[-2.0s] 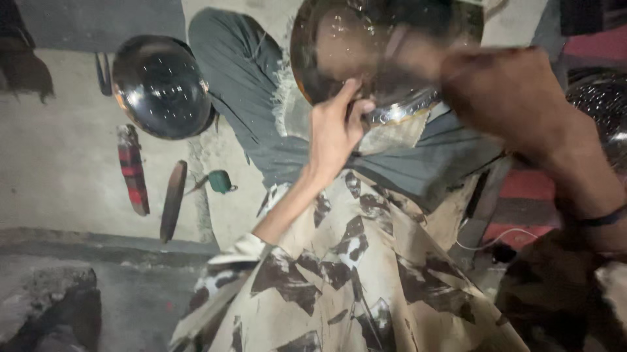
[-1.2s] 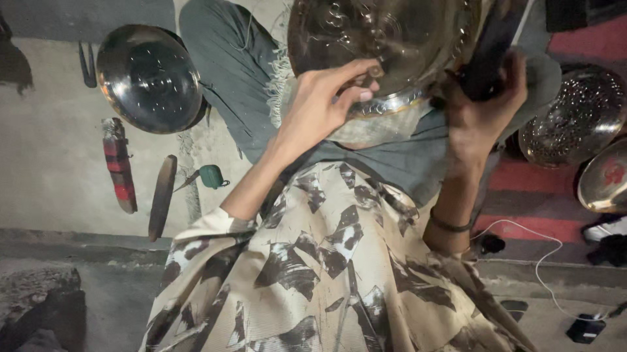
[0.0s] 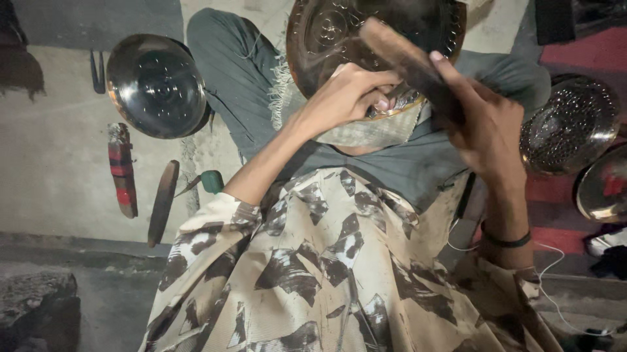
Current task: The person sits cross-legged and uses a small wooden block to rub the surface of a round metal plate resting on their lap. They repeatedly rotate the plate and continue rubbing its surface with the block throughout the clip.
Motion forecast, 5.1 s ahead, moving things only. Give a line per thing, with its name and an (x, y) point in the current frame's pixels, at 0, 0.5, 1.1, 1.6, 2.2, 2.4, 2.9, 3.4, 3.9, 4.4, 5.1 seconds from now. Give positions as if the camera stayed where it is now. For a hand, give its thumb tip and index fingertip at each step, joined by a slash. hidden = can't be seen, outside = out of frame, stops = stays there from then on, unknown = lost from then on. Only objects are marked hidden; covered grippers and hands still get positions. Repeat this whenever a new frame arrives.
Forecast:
long wooden block with dark grip: (413, 68) (470, 90) (520, 65) (438, 45) (433, 25) (483, 37) (469, 93) (531, 60) (436, 60) (388, 49) (479, 31)
small metal punch: (394, 86) (404, 100) (403, 92) (383, 82) (372, 79) (392, 84) (403, 102) (405, 95) (392, 89) (361, 77) (315, 76)
left hand: (372, 94)/(399, 77) (378, 109)/(406, 99) (374, 96)/(403, 84) (371, 94)/(385, 77) (370, 94)/(376, 74) (373, 97)/(391, 81) (380, 108)/(403, 94) (383, 100)/(407, 86) (376, 100)/(397, 84) (361, 90)/(365, 64) (331, 88)/(323, 72)
right hand: (440, 116)/(454, 56) (444, 124)/(496, 81) (480, 103)/(541, 65) (441, 89)/(463, 23) (442, 85)/(437, 47) (455, 93)/(466, 56) (432, 130)/(457, 77) (471, 119)/(533, 81) (445, 104)/(473, 53) (439, 82)/(420, 24) (456, 74)/(489, 52)

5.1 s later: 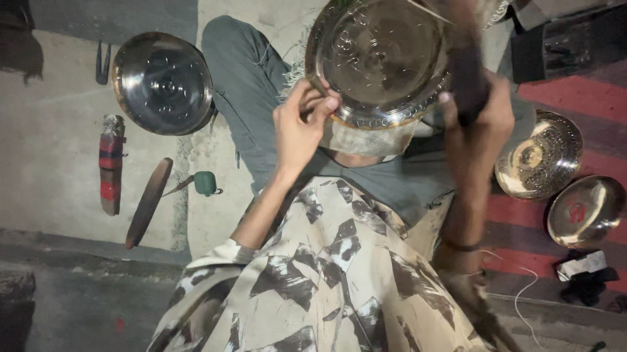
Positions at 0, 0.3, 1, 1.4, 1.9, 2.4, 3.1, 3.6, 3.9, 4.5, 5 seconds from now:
long wooden block with dark grip: (466, 59) (472, 66) (503, 85) (426, 78) (466, 123) (448, 111) (421, 70) (445, 42) (418, 49) (464, 67) (457, 124)
small metal punch: (318, 86) (354, 75) (388, 92) (397, 100) (405, 116) (402, 106) (389, 95) (376, 92) (373, 92) (391, 98) (401, 116)
left hand: (332, 98)/(326, 83) (363, 94)/(359, 73) (383, 105)/(391, 86) (380, 113)/(398, 96) (385, 116)/(408, 109) (385, 110)/(405, 99) (381, 108)/(393, 90) (372, 105)/(374, 84) (369, 108)/(371, 89) (377, 107)/(393, 91) (380, 118)/(401, 109)
right hand: (445, 94)/(474, 77) (434, 92)/(458, 85) (454, 111)/(473, 89) (442, 116)/(466, 70) (437, 146)/(500, 126) (427, 143)/(466, 110) (434, 111)/(435, 71) (455, 79)/(471, 31) (435, 77)/(433, 37) (439, 105)/(447, 65) (432, 151)/(457, 108)

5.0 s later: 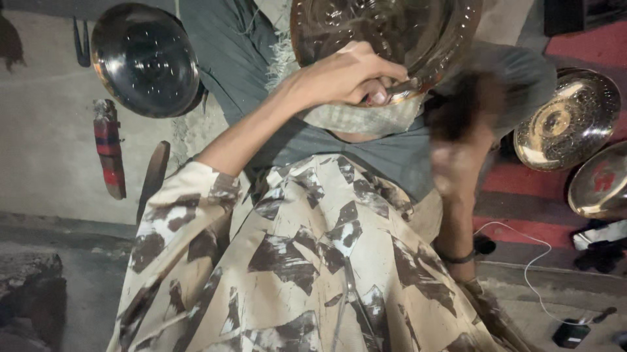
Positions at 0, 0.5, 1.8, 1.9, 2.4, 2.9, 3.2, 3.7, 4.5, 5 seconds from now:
round engraved metal plate: (385, 22) (388, 20) (388, 11) (389, 12) (388, 15) (390, 20) (388, 19) (390, 21) (383, 15) (383, 8)
long wooden block with dark grip: (464, 93) (529, 84) (405, 16) (397, 8) (471, 48) (422, 86) (472, 71) (505, 64) (468, 13) outside
small metal punch: (402, 86) (405, 83) (367, 60) (368, 60) (388, 66) (395, 92) (396, 79) (400, 91) (358, 64) (336, 65)
left hand: (377, 89)/(401, 78) (380, 83)/(407, 73) (365, 78)/(367, 51) (362, 79)/(364, 51) (371, 82)/(378, 70) (380, 94)/(400, 78) (377, 85)/(401, 69) (375, 87)/(402, 78) (350, 78)/(358, 57) (345, 74)/(337, 65)
right hand: (436, 123)/(465, 74) (481, 100)/(580, 89) (444, 66)/outside (433, 56)/outside (441, 90)/(452, 46) (421, 135)/(463, 92) (443, 117)/(496, 86) (442, 115)/(469, 77) (447, 63)/outside (417, 21)/outside

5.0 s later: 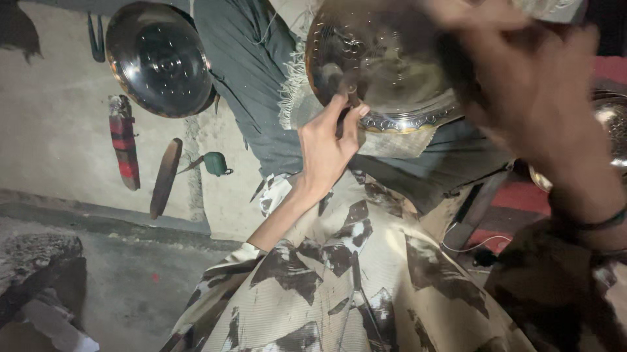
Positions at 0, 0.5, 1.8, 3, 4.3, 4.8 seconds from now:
round engraved metal plate: (404, 45) (409, 48) (407, 59) (407, 53) (408, 45) (409, 45)
long wooden block with dark grip: (436, 34) (531, 78) (438, 100) (512, 115) (417, 87) (446, 125)
small metal punch: (351, 98) (344, 75) (409, 108) (416, 111) (389, 99) (409, 116)
left hand: (360, 108)/(351, 97) (353, 90)/(357, 64) (394, 115)/(415, 99) (394, 111)/(420, 103) (380, 107)/(392, 85) (387, 119)/(410, 109)
right hand: (438, 74)/(408, 13) (469, 121)/(526, 103) (470, 141)/(480, 97) (459, 136)/(490, 109) (465, 128)/(460, 74) (443, 167)/(484, 139)

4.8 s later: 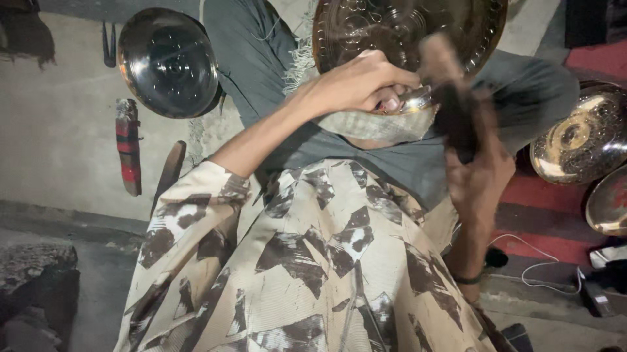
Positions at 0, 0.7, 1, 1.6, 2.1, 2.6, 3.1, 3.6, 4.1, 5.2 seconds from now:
round engraved metal plate: (409, 23) (409, 30) (409, 28) (408, 32) (406, 26) (409, 26) (406, 35) (400, 41) (401, 39) (405, 38)
long wooden block with dark grip: (451, 96) (474, 88) (475, 110) (425, 69) (392, 58) (398, 65) (511, 76) (535, 77) (552, 73) (503, 98)
small metal punch: (413, 94) (414, 90) (416, 98) (396, 82) (357, 83) (349, 91) (265, 43) (394, 65) (407, 74) (427, 99)
left hand: (392, 98)/(414, 86) (391, 89)/(425, 80) (385, 94)/(418, 86) (382, 91)/(399, 73) (363, 86)/(360, 72) (364, 87)/(355, 74) (286, 48)/(274, 41) (394, 82)/(401, 53) (401, 86)/(410, 69) (407, 99)/(432, 87)
right hand: (450, 142)/(490, 103) (441, 133)/(499, 101) (439, 141)/(474, 99) (461, 125)/(460, 53) (463, 80)/(427, 38) (453, 80)/(425, 40) (436, 109)/(472, 106) (480, 91)/(539, 76) (498, 92)/(587, 47) (477, 138)/(522, 99)

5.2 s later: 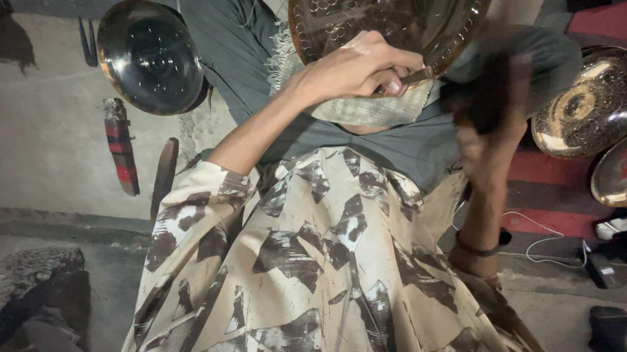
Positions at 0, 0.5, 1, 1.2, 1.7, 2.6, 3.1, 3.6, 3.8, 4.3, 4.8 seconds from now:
round engraved metal plate: (389, 12) (386, 16) (385, 16) (387, 14) (391, 9) (391, 10) (387, 15) (389, 16) (391, 11) outside outside
long wooden block with dark grip: (495, 70) (486, 61) (491, 49) (442, 38) (410, 17) (503, 53) (487, 64) (456, 52) (424, 47) (449, 0) outside
small metal punch: (415, 76) (411, 62) (408, 67) (400, 61) (371, 56) (404, 66) (405, 63) (402, 70) (402, 69) (380, 52) (343, 65)
left hand: (395, 78)/(420, 64) (390, 66)/(415, 49) (386, 70)/(411, 55) (382, 72)/(401, 56) (370, 70)/(373, 47) (386, 78)/(403, 57) (384, 67)/(407, 52) (383, 71)/(403, 60) (375, 74)/(401, 57) (366, 67)/(376, 48) (355, 68)/(346, 57)
right hand: (470, 115)/(515, 70) (459, 108)/(511, 64) (466, 98)/(508, 34) (461, 85)/(465, 20) (479, 64)/(464, 9) (455, 107)/(497, 60) (451, 107)/(508, 66) (458, 99)/(492, 54) (463, 110)/(465, 47) (454, 43)/outside (399, 17)/outside

